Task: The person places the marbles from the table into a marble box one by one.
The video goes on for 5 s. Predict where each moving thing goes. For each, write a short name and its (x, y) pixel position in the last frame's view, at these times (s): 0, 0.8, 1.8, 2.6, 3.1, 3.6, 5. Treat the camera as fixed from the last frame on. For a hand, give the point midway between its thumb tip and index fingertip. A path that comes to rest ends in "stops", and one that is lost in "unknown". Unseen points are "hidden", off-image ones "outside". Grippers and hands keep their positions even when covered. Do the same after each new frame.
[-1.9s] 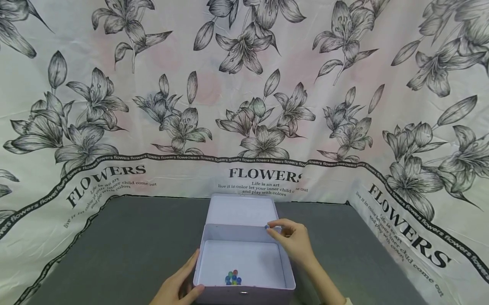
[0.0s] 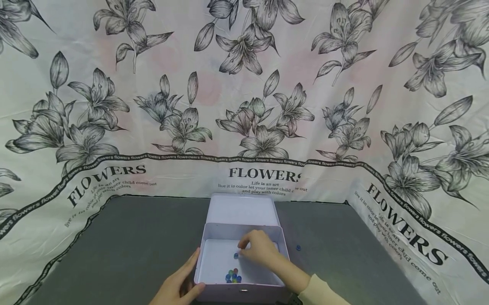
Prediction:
blue glass marble: (236, 255) (226, 271) stops
blue glass marble: (298, 247) (298, 247) (298, 247) (298, 246) (301, 227) (286, 217) (237, 246)
right hand: (244, 249) (259, 227) (303, 239) (300, 243) (304, 225) (289, 217) (240, 247)

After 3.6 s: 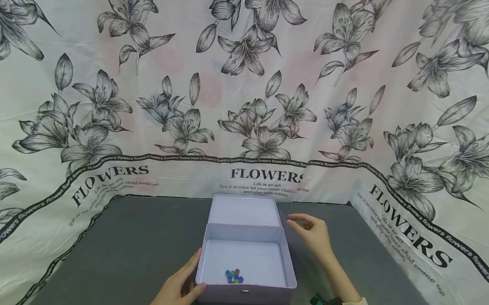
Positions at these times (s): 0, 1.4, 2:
blue glass marble: (288, 218) (238, 247) (238, 255)
right hand: (291, 218) (242, 247) (243, 251)

